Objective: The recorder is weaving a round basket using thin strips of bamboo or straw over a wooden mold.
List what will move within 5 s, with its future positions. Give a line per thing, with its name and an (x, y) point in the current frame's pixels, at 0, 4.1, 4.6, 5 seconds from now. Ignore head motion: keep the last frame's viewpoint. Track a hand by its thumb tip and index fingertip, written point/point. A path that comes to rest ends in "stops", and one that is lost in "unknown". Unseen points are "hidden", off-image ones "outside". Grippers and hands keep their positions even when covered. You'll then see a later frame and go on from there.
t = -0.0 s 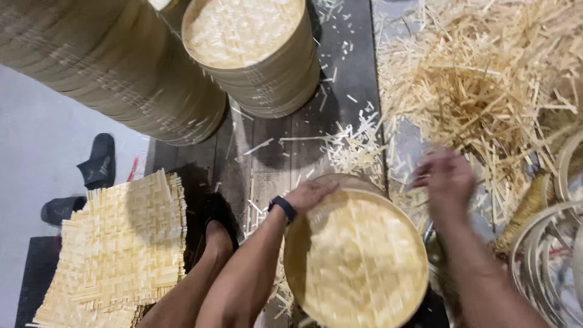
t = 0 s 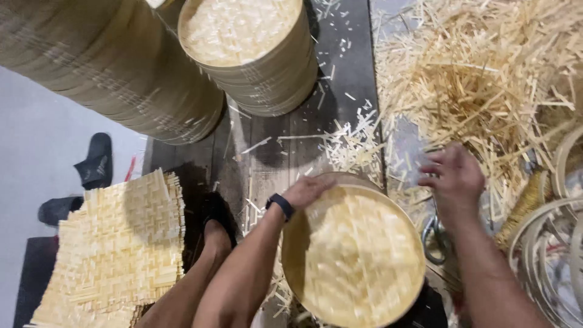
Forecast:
round woven bamboo basket: (353, 256) outside stops
woven bamboo mat: (115, 249) (329, 202) (352, 215) (346, 215)
left hand: (330, 183)/(333, 188) (284, 272)/(300, 249) (290, 208)/(285, 211) (288, 207)/(281, 208)
right hand: (439, 160)/(435, 158) (441, 199)/(414, 201) (403, 226)/(410, 230) (343, 246)/(349, 212)

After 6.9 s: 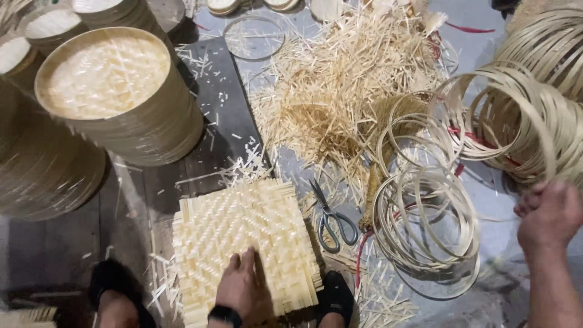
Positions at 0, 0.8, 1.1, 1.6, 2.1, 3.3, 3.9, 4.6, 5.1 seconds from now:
woven bamboo mat: (246, 251) (267, 237) stops
thin bamboo hoop: (519, 132) (297, 234) (295, 232) (253, 197) (256, 277) (269, 216) (274, 229) stops
left hand: (257, 284)/(250, 243) (210, 209)/(213, 227) (203, 215)/(214, 235) (168, 200)/(181, 215) (224, 207)/(246, 219) (158, 198)/(172, 214) (214, 244)/(208, 238) (220, 255)/(214, 252) (218, 259)/(215, 254)
right hand: (538, 187)/(527, 196) (343, 165)/(357, 185) (343, 163)/(349, 187) (310, 211)/(308, 176) (254, 227)/(270, 192) (327, 160)/(316, 148) (317, 216)/(322, 208) stops

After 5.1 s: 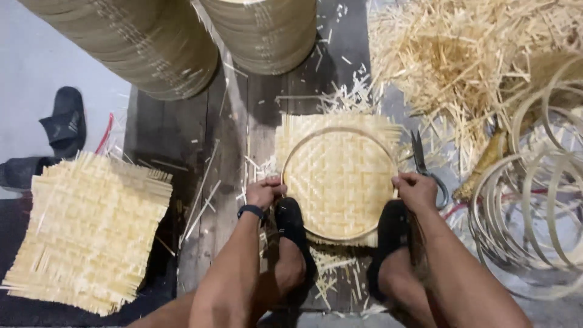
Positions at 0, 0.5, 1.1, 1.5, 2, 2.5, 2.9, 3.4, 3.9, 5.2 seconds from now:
woven bamboo mat: (339, 180) (351, 178) (351, 172) (347, 186) (342, 194) (336, 186) (336, 186) (344, 166) (347, 195) (343, 190)
thin bamboo hoop: (341, 184) (351, 186) (348, 182) (347, 189) (342, 196) (336, 187) (336, 187) (343, 177) hidden hidden
large metal scissors: (423, 171) (423, 171) (423, 171) (423, 171) (423, 171) (423, 171) (423, 171) (423, 171) (419, 183) (408, 188)
left hand: (282, 189)/(280, 183) (340, 132)/(337, 129) (335, 129)/(336, 128) (341, 123)/(332, 133) (319, 130)/(313, 139) (271, 137)/(279, 140) (270, 161)/(272, 174) (258, 153)/(276, 150) (319, 158)/(292, 153) (365, 206)/(364, 170)
right hand: (394, 181)/(399, 178) (312, 239)/(316, 205) (328, 200)/(329, 183) (352, 128)/(350, 129) (377, 146)/(375, 164) (412, 155)/(410, 149) (443, 190)/(442, 189) (425, 173)/(404, 172) (415, 202)/(428, 195) (412, 192)/(420, 191)

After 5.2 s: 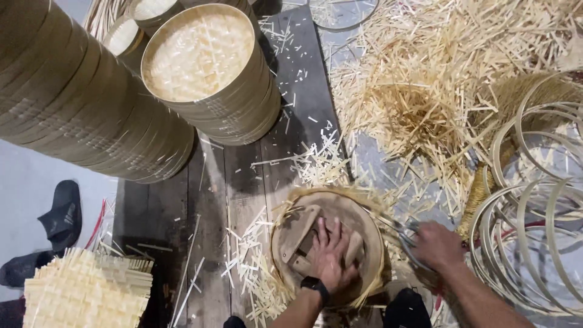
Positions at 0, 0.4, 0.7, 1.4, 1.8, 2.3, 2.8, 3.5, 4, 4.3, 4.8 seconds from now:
woven bamboo mat: (330, 248) (329, 250) (334, 248) (330, 257) (330, 259) (331, 260) (329, 258) hidden hidden hidden hidden
round wooden mold: (328, 248) (329, 250) (335, 249) (331, 255) (330, 258) (333, 261) (331, 257) (329, 257) (328, 257) (323, 255) (325, 248)
large metal scissors: (401, 233) (401, 228) (387, 217) (394, 226) (395, 224) (374, 219) (371, 218) (390, 231) (383, 228) (395, 229) (402, 235)
left hand: (353, 264)/(346, 225) (348, 278)/(355, 237) (345, 284)/(361, 247) (358, 279)/(338, 241) (348, 292)/(341, 250) (334, 294)/(348, 259) (366, 259)/(334, 222) (350, 295)/(354, 241) (341, 299)/(357, 253) (336, 296)/(348, 248) (360, 280)/(335, 239)
right hand: (405, 239)/(415, 235) (403, 239)/(411, 221) (396, 231)/(407, 219) (406, 233)/(403, 221) (402, 231)/(406, 219) (398, 227)/(396, 215) (390, 229)/(394, 218) (398, 240)/(406, 230) (389, 240)/(401, 227) (402, 241)/(410, 234) (405, 230)/(408, 230)

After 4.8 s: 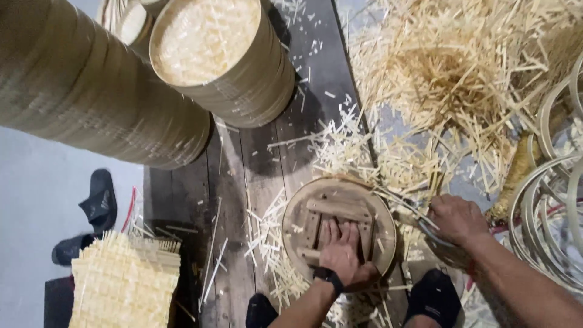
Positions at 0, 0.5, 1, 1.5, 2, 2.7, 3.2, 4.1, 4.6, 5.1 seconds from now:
thin bamboo hoop: hidden hidden hidden hidden hidden (350, 254) (347, 249) (347, 247) (334, 225) (334, 220)
round wooden mold: (339, 233) (341, 239) (343, 241) (340, 241) (342, 252) (346, 258) (343, 254) (351, 244) (337, 221) (343, 223)
large metal scissors: (421, 219) (412, 210) (404, 202) (432, 199) (413, 237) (441, 206) stops
left hand: (374, 265)/(349, 224) (357, 276)/(356, 236) (345, 287)/(358, 247) (354, 286)/(357, 251) (377, 273)/(361, 249) (360, 202)/(355, 196) (316, 193)/(308, 197) (296, 252)/(295, 254) (321, 274)/(319, 274) (314, 247)/(302, 221)
right hand: (425, 214)/(429, 213) (420, 219)/(426, 207) (409, 220)/(420, 201) (441, 221)/(453, 208) (429, 255)/(437, 244) (391, 245)/(395, 246) (399, 259)/(407, 251) (406, 259)/(407, 252) (391, 250)/(392, 253) (362, 212)/(348, 204)

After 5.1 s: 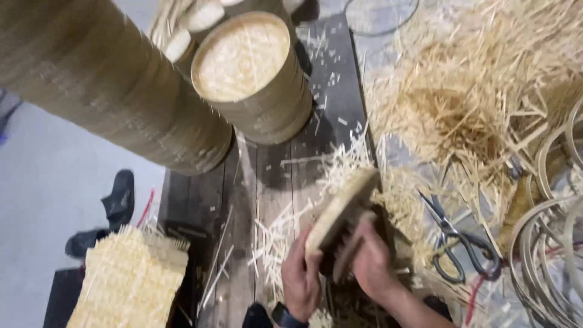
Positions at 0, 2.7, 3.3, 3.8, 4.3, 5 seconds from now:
woven bamboo mat: (339, 215) (231, 57) (226, 49) stops
woven bamboo mat: (129, 281) (129, 281) (106, 283) (317, 241) (317, 244) (321, 247)
thin bamboo hoop: (341, 213) (231, 57) (226, 49) stops
left hand: (318, 248)/(308, 224) (238, 108)/(234, 83) (155, 280)/(153, 284) (332, 294)/(338, 269) (284, 239)/(271, 236) (349, 293)/(343, 286)

